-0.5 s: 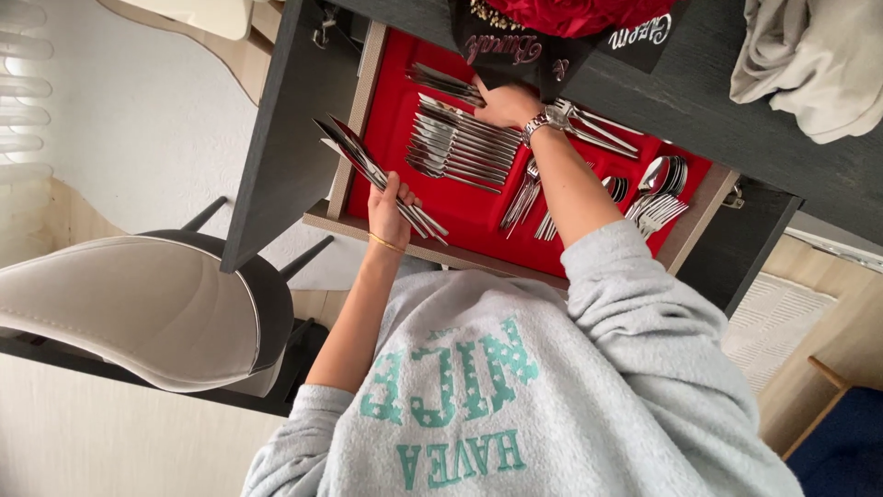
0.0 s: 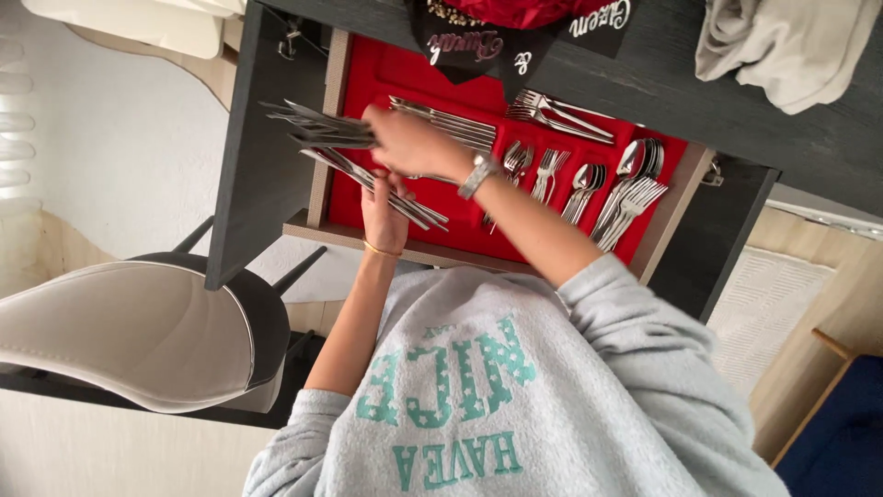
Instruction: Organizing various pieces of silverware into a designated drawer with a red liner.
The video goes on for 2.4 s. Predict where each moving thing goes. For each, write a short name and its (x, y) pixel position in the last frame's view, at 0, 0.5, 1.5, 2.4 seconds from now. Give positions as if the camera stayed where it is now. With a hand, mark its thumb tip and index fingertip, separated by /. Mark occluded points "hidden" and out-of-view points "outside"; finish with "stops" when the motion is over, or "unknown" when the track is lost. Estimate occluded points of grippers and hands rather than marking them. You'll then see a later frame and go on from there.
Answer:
bunch of silver table knives: (375, 186) (373, 179) (403, 182) (366, 198)
small bunch of silver table knives: (338, 130) (366, 150) hidden hidden
left hand: (377, 178)/(382, 174) (381, 177)/(411, 175) (421, 166)/(425, 168) (380, 185)/(387, 191)
right hand: (380, 150)/(383, 137) (395, 204)/(395, 163) (437, 214)/(442, 190) (460, 99)/(453, 88)

